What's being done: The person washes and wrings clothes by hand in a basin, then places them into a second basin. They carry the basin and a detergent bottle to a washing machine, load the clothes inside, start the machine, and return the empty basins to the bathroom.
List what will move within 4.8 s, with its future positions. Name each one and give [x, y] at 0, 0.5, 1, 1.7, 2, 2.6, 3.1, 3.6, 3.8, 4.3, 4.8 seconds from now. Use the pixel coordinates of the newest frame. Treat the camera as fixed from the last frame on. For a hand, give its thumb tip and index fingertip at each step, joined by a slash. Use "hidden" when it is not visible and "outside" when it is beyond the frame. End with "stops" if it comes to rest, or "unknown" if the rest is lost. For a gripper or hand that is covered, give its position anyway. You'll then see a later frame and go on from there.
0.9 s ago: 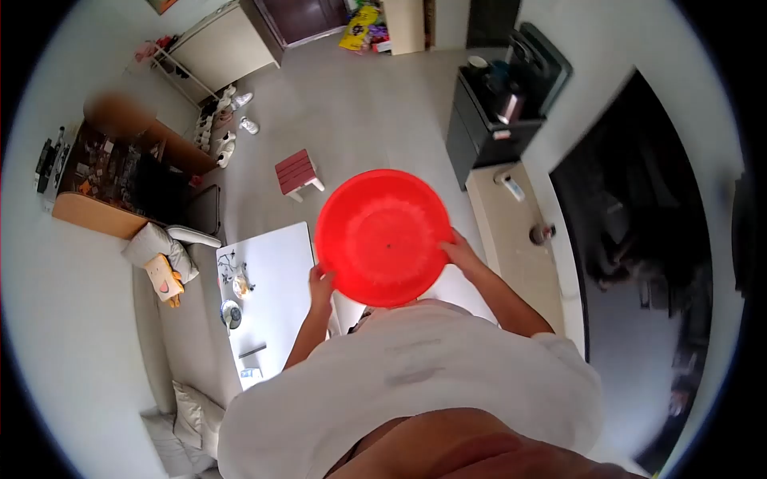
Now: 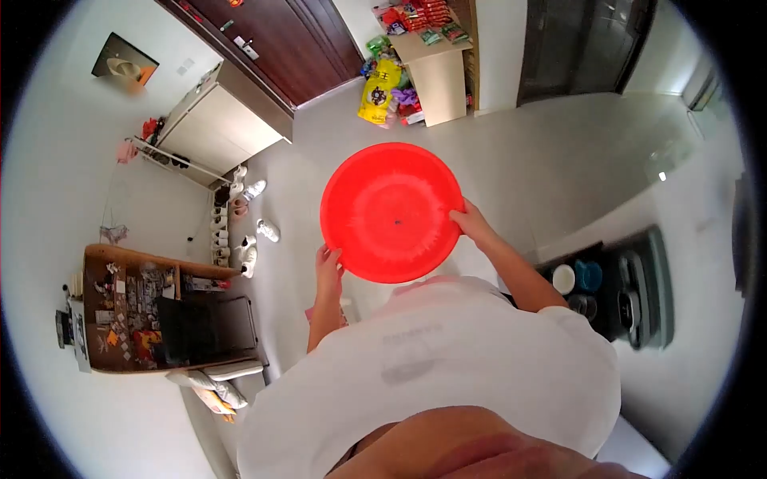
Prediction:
red plastic basin: [392, 212] [435, 71] [562, 53] [634, 48] [666, 61] [683, 59] hidden hidden hidden hidden hidden
left hand: [338, 249]/[331, 241] [387, 72]/[386, 71] [532, 34]/[530, 34] [621, 27]/[621, 31] [654, 39]/[654, 45] [670, 47]/[668, 48] [690, 59]/[689, 61] unknown
right hand: [451, 211]/[448, 197] [472, 90]/[474, 88] [587, 81]/[591, 82] [644, 68]/[645, 73] [676, 80]/[677, 85] [691, 68]/[693, 72] unknown

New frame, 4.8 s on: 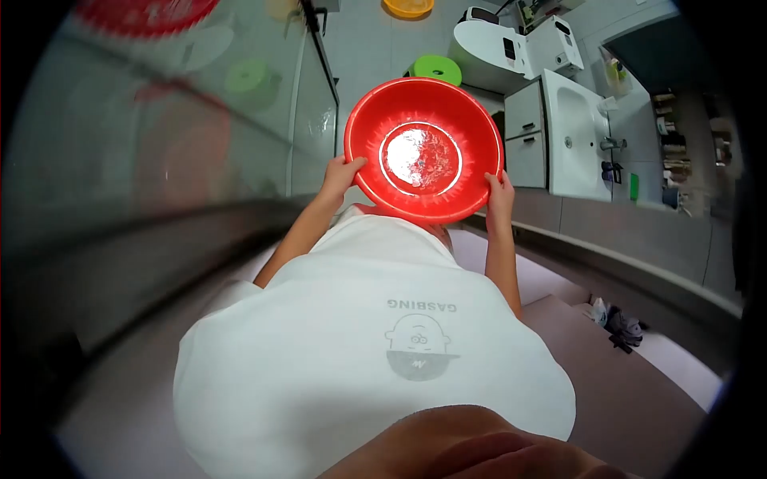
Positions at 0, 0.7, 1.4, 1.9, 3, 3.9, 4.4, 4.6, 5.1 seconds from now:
red plastic basin: [423, 150] [397, 24] outside [400, 18] [391, 25] outside outside outside outside
orange plastic basin: [409, 7] [409, 7] [409, 7] [409, 7] outside outside outside outside [493, 1]
left hand: [363, 159]/[365, 158] [364, 45]/[364, 47] outside [391, 6]/[388, 13] [386, 17]/[385, 23] outside outside outside outside
right hand: [488, 174]/[488, 164] [443, 9]/[439, 7] [450, 15]/[447, 19] [426, 22]/[426, 25] outside outside outside outside outside/[482, 1]

